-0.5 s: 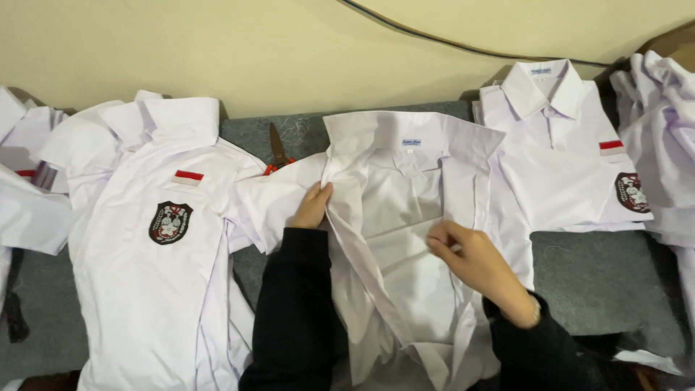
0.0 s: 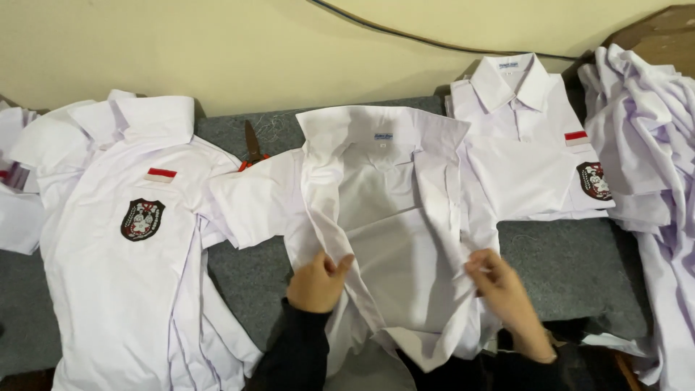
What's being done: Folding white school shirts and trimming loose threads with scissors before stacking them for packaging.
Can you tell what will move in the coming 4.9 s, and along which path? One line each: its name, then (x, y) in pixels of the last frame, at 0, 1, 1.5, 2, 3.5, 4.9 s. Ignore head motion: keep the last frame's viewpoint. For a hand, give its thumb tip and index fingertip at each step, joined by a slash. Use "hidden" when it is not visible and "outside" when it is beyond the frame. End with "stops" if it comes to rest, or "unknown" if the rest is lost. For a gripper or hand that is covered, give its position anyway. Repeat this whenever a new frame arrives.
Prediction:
unbuttoned white school shirt: (391, 234) (383, 245) (377, 245) (380, 243) (417, 243) (409, 246)
left hand: (347, 252)/(327, 270) (209, 271)/(217, 268) (239, 298)/(216, 277) (327, 328)/(322, 298) (405, 291)/(403, 287) (451, 217)/(449, 217)
right hand: (471, 269)/(470, 266) (545, 246)/(542, 249) (519, 254)/(525, 241) (467, 293)/(455, 261) (566, 179)/(559, 174) (538, 184)/(536, 181)

